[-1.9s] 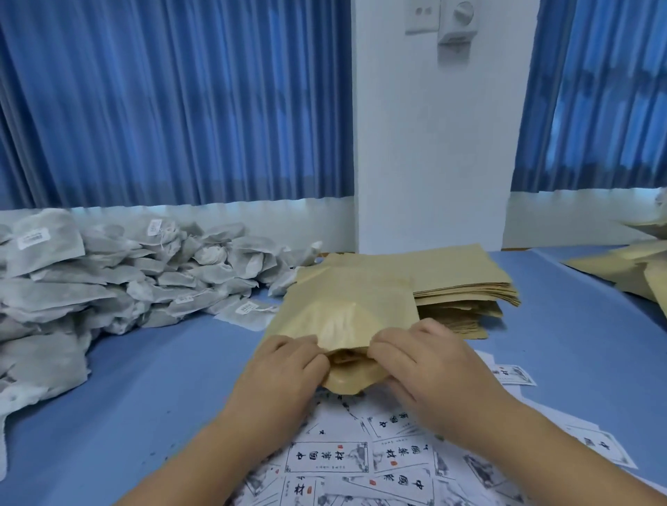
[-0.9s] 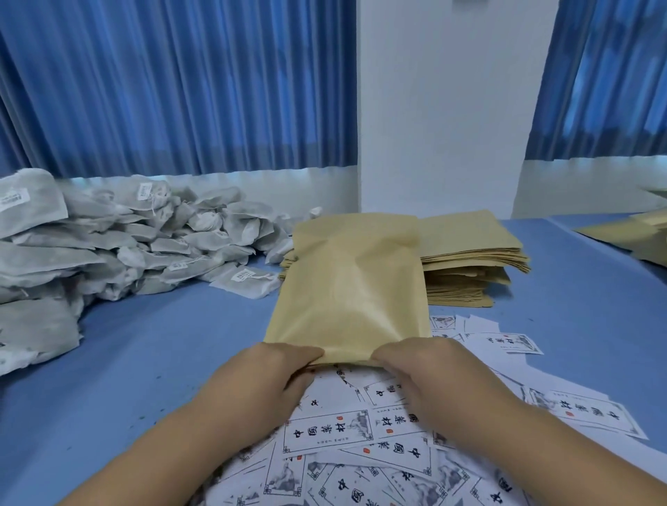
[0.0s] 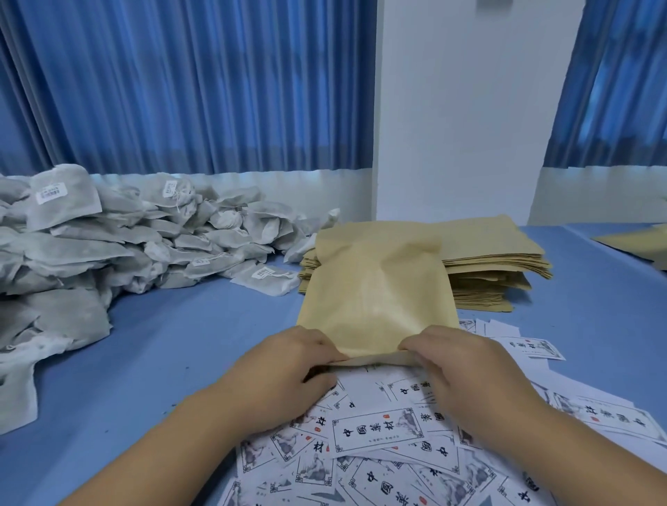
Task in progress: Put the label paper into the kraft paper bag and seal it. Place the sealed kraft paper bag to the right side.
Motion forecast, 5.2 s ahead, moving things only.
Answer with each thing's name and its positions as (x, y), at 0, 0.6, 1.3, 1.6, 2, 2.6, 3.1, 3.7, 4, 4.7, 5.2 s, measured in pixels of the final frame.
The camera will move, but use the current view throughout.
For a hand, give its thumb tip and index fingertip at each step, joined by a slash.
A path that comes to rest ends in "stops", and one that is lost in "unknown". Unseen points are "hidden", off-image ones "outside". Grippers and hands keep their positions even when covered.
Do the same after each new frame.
kraft paper bag: (377, 294) (376, 290) (380, 293) (380, 298) (382, 297) (366, 293) (364, 294) (366, 301) (362, 290) (537, 279) outside
left hand: (337, 370)/(351, 356) (289, 344)/(297, 338) (297, 339)/(300, 332) (313, 352)/(316, 347) (345, 355)/(344, 357) (343, 346)/(346, 350) (332, 333)/(327, 336) (292, 297)/(313, 302) (294, 302)/(304, 267) (530, 278)/(561, 271) outside
right hand: (422, 352)/(392, 349) (443, 353)/(436, 341) (447, 347)/(438, 338) (432, 337)/(434, 345) (416, 344)/(415, 351) (407, 346)/(407, 349) (427, 347)/(425, 347) (443, 302)/(438, 308) (430, 322)/(423, 295) outside unknown

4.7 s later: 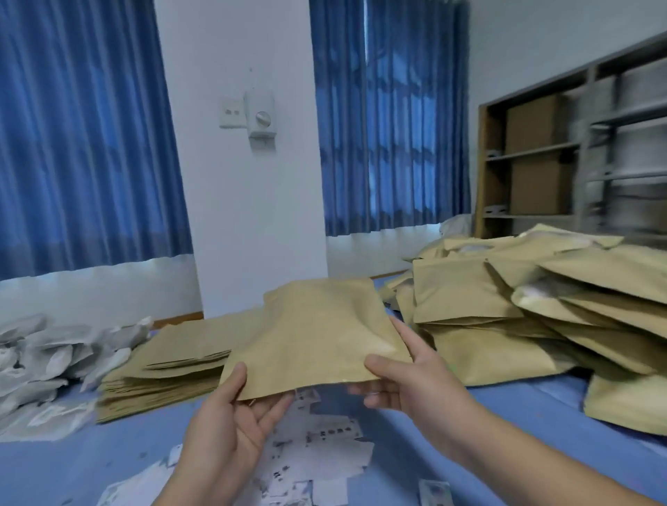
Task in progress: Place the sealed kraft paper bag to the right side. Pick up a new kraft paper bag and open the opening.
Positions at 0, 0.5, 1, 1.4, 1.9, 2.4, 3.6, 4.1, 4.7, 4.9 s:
kraft paper bag: (318, 339) (506, 269) (536, 252) (536, 252) (536, 252) hidden hidden hidden hidden hidden
kraft paper bag: (203, 338) (203, 338) (203, 338) (203, 338) (203, 338) (203, 338) (140, 384) (128, 387) (139, 374) (137, 374)
left hand: (246, 364)/(263, 354) (502, 284)/(502, 282) (502, 267)/(503, 266) (461, 286)/(466, 282) (178, 378)/(191, 376) (66, 464)/(85, 447) (144, 417)/(160, 382) (85, 429)/(99, 424) (96, 411)/(122, 402) (93, 411)/(119, 405)
right hand: (362, 365)/(366, 322) (603, 290)/(634, 238) (600, 264)/(583, 266) (526, 286)/(517, 291) (281, 349)/(275, 362) (183, 366)/(191, 380) (130, 355)/(124, 364) (66, 418)/(87, 407) (110, 419)/(111, 418) (81, 428)/(101, 416)

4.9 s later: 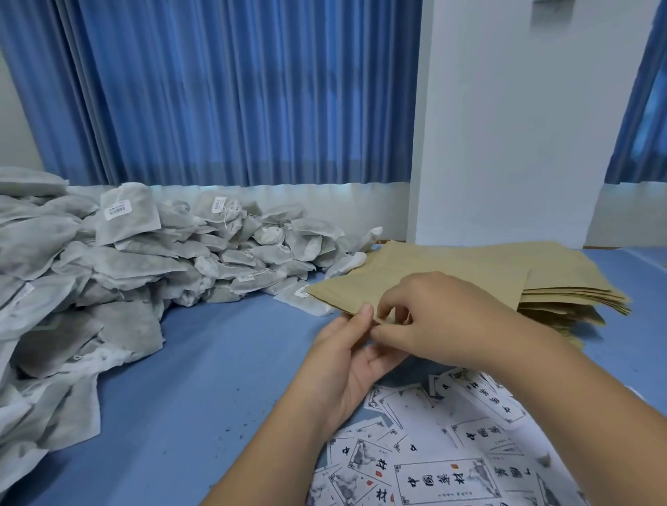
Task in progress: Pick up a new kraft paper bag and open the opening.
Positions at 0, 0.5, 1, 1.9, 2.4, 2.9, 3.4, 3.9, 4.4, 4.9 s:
kraft paper bag: (427, 284) (426, 294) (420, 299) (410, 298) (414, 295) (395, 290) (413, 297) (374, 287) (390, 297) (375, 289)
left hand: (376, 309)/(391, 310) (385, 318)/(393, 312) (393, 334)/(399, 315) (381, 334)/(391, 318) (364, 335)/(378, 324) (343, 330)/(344, 330) (358, 332)/(356, 330) (301, 339)/(309, 324) (364, 349)/(360, 341) (328, 281)/(348, 315)
right hand: (365, 322)/(376, 316) (378, 328)/(387, 321) (395, 323)/(399, 328) (391, 303)/(397, 311) (363, 317)/(366, 320) (360, 331)/(360, 331) (388, 283)/(372, 277) (362, 298)/(341, 291) (397, 272)/(380, 273) (388, 253)/(374, 259)

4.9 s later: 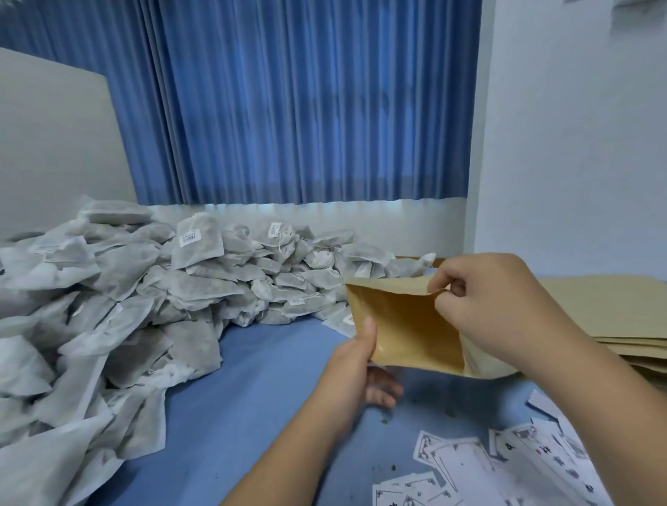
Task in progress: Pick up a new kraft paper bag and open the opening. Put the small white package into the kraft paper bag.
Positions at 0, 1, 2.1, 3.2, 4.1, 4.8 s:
kraft paper bag: (427, 323) (463, 311) (489, 317) (485, 325) (474, 309) (485, 320)
bunch of small white sachets: hidden (294, 301) (414, 332) (427, 329) (461, 340) (453, 329)
left hand: (377, 318)/(398, 354) (310, 309)/(288, 289) (422, 333)/(418, 310) (433, 309)/(437, 312) (436, 332)/(440, 332) (337, 335)/(328, 325)
right hand: (442, 293)/(427, 300) (466, 306)/(448, 306) (473, 305)/(457, 305) (450, 297)/(438, 298) (453, 296)/(436, 294) (464, 304)/(446, 302)

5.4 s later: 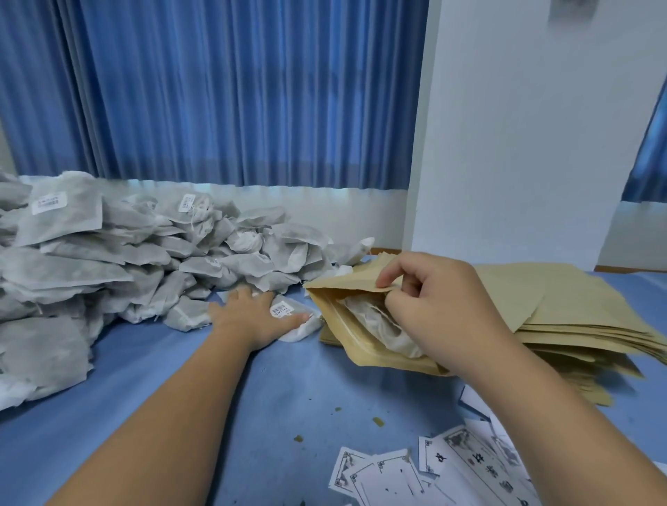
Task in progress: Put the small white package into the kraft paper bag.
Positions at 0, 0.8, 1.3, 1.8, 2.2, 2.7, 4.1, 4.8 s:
kraft paper bag: (422, 311) (428, 313) (418, 315) (414, 312) (430, 311) (425, 313) (412, 323) (417, 319)
bunch of small white sachets: (380, 323) (383, 329) (374, 330) (376, 326) (385, 325) (405, 336) hidden hidden
bunch of small white sachets with tag: (292, 317) (280, 455) (263, 450) (237, 382) (248, 343) (320, 382) (324, 358) (330, 346)
small white sachet: hidden (286, 356) (289, 343) (291, 359) (293, 380) stops
left hand: (308, 315)/(274, 293) (300, 388)/(275, 365) (293, 432)/(287, 363) (262, 349)/(257, 326) (266, 301)/(255, 291) (336, 340)/(347, 299) (329, 326)/(328, 290) (331, 340)/(334, 325)
right hand: (397, 296)/(377, 293) (395, 299)/(375, 295) (388, 299)/(367, 297) (391, 290)/(371, 290) (403, 286)/(377, 283) (401, 275)/(376, 272) (362, 285)/(336, 289) (370, 279)/(343, 282)

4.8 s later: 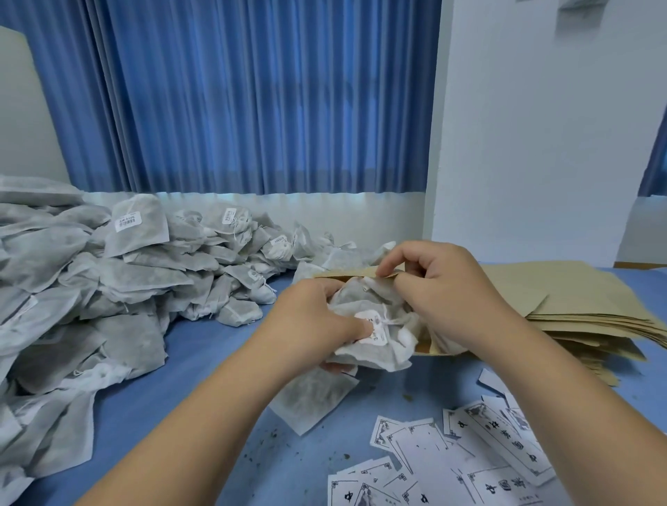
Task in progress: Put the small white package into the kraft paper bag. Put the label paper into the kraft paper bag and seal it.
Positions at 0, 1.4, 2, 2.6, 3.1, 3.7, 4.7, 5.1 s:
kraft paper bag: (438, 308) (434, 307) (439, 311) (447, 307) (435, 295) (379, 317) (335, 340) (338, 343)
bunch of small white sachets with tag: (373, 326) (398, 315) (405, 316) (401, 317) hidden hidden hidden hidden
small white sachet: (311, 399) (311, 399) (311, 372) (369, 302) (375, 304) (386, 308) (333, 362) (342, 364)
left hand: (369, 326)/(371, 314) (335, 311)/(344, 320) (340, 383)/(331, 356) (381, 317)/(371, 286) (403, 303)/(413, 307) (340, 295)/(327, 247) (298, 352)/(309, 317) (303, 350)/(310, 318)
right hand: (398, 277)/(377, 279) (414, 269)/(392, 254) (414, 275)/(392, 267) (402, 270)/(380, 262) (399, 270)/(382, 252) (368, 273)/(351, 260) (407, 456)/(440, 463) (419, 440)/(418, 431)

